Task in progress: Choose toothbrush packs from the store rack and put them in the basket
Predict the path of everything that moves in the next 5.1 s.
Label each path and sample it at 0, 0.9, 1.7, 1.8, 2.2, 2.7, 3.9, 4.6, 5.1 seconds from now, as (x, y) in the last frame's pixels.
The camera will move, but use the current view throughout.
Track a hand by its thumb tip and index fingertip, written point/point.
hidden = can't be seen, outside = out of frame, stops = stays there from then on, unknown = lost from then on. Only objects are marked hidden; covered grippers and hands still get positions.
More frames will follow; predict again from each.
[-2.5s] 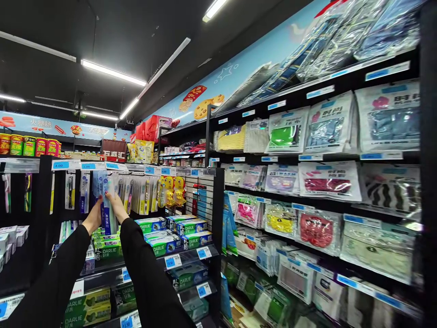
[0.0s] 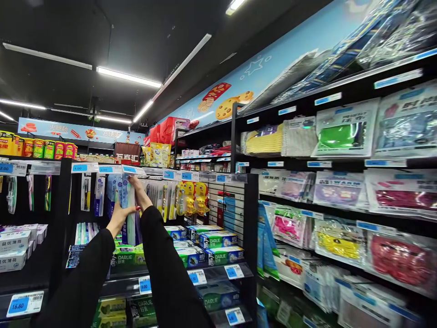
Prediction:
bunch of blue and white toothbrush packs: (128, 210) outside hidden hidden hidden hidden hidden hidden hidden
left hand: (138, 207)/(134, 197) outside unknown

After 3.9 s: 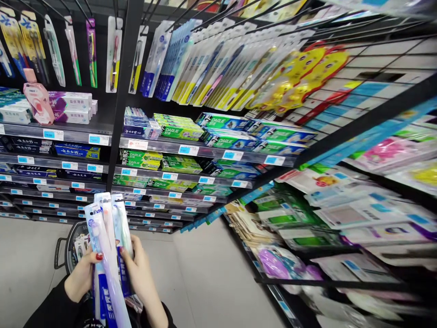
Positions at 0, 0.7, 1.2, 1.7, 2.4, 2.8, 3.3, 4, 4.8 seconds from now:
bunch of blue and white toothbrush packs: (109, 259) (107, 254) (109, 259) (100, 257) (103, 256) (105, 259) (96, 271) (101, 273) (110, 273)
light blue toothbrush pack: hidden hidden hidden hidden hidden hidden (151, 253) (125, 252) hidden
right hand: (123, 245)/(123, 235) (114, 265)/(116, 238) (126, 255)/(123, 235) (137, 243)/(137, 226) (117, 256)/(117, 234) (114, 258)/(116, 250) (149, 255)/(145, 249) (124, 261)/(126, 246) (114, 252)/(114, 259)

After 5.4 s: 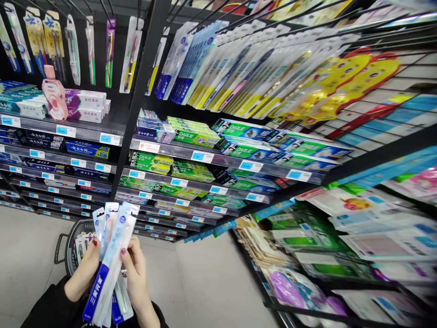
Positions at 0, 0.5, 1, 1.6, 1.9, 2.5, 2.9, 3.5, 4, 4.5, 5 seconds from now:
bunch of blue and white toothbrush packs: (109, 264) (104, 251) (106, 250) (115, 253) (115, 256) (115, 258) (113, 251) (105, 247) (110, 252) (114, 255) (116, 259)
blue and white toothbrush pack: (111, 264) (165, 260) (164, 249) (133, 246) (131, 245) hidden hidden hidden hidden hidden hidden
pink toothbrush pack: hidden hidden hidden hidden hidden (113, 258) (136, 255) (159, 252) (136, 250) (134, 248) hidden
left hand: (104, 239)/(115, 241) (109, 234)/(111, 236) (109, 236)/(111, 239) (103, 242)/(108, 241) (106, 248)/(111, 245) (119, 248)/(125, 251) (111, 245)/(120, 251) (111, 243)/(107, 218) (112, 246)/(105, 216) (117, 254)/(116, 233) (118, 262)/(120, 239)
right hand: (123, 246)/(120, 253) (156, 236)/(158, 241) (158, 227)/(155, 232) (138, 242)/(133, 247) (135, 239)/(131, 246) (119, 244)/(120, 249) (148, 231)/(145, 229) (150, 220)/(146, 222) (148, 228)/(144, 231) (139, 238)/(136, 245) (136, 238)/(135, 247)

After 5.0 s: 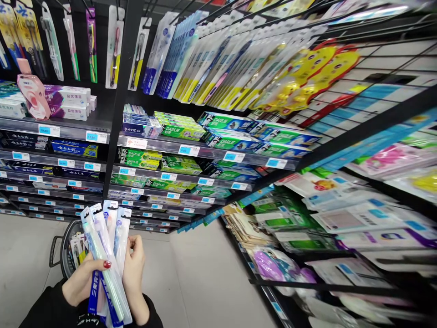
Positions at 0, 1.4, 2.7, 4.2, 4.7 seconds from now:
bunch of blue and white toothbrush packs: (106, 261) (99, 247) (97, 249) (99, 244) (105, 246)
left hand: (109, 263)/(111, 239) (98, 245)/(100, 235) (96, 248)/(98, 229) (102, 242)/(104, 228) (109, 247)/(110, 234)
right hand: (127, 237)/(125, 246) (103, 254)/(107, 230) (120, 239)/(112, 247) (143, 237)/(129, 232) (119, 245)/(108, 244)

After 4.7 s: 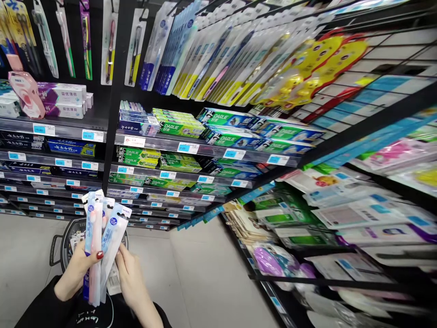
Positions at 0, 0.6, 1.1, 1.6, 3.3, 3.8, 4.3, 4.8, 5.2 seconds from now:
bunch of blue and white toothbrush packs: (101, 248) (101, 251) (85, 239) (99, 253) (114, 256) (118, 258) (117, 256) (113, 257) (108, 258)
blue and white toothbrush pack: (113, 244) (118, 245) (140, 241) (130, 251) hidden hidden hidden hidden hidden
left hand: (105, 249)/(107, 235) (109, 246)/(111, 232) (95, 238)/(93, 225) (106, 255)/(108, 245) (122, 278)/(129, 264) (129, 284)/(131, 250) (121, 269)/(120, 238) (116, 255)/(116, 242) (112, 252)/(116, 239)
right hand: (115, 247)/(105, 245) (118, 247)/(115, 244) (155, 231)/(155, 230) (136, 226)/(122, 228) (121, 245)/(113, 248) (126, 248)/(115, 238) (124, 244)/(115, 237) (117, 250)/(112, 234) (114, 244)/(108, 232)

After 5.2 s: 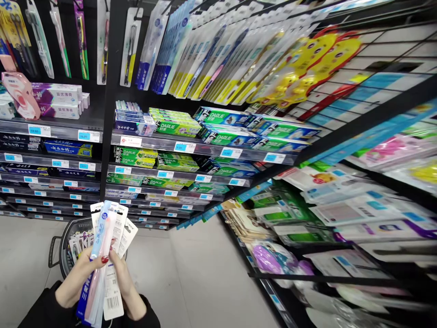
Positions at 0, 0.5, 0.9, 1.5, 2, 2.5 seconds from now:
bunch of blue and white toothbrush packs: (104, 260) (101, 256) (98, 253) (94, 252) (98, 254) (99, 256)
left hand: (108, 254)/(112, 240) (107, 251)/(111, 240) (101, 241)/(108, 237) (98, 239)/(79, 212) (106, 246)/(105, 230) (111, 250)/(109, 235)
right hand: (110, 246)/(105, 233) (115, 236)/(112, 230) (106, 237)/(106, 245) (144, 224)/(124, 227) (109, 233)/(105, 228) (111, 244)/(112, 242)

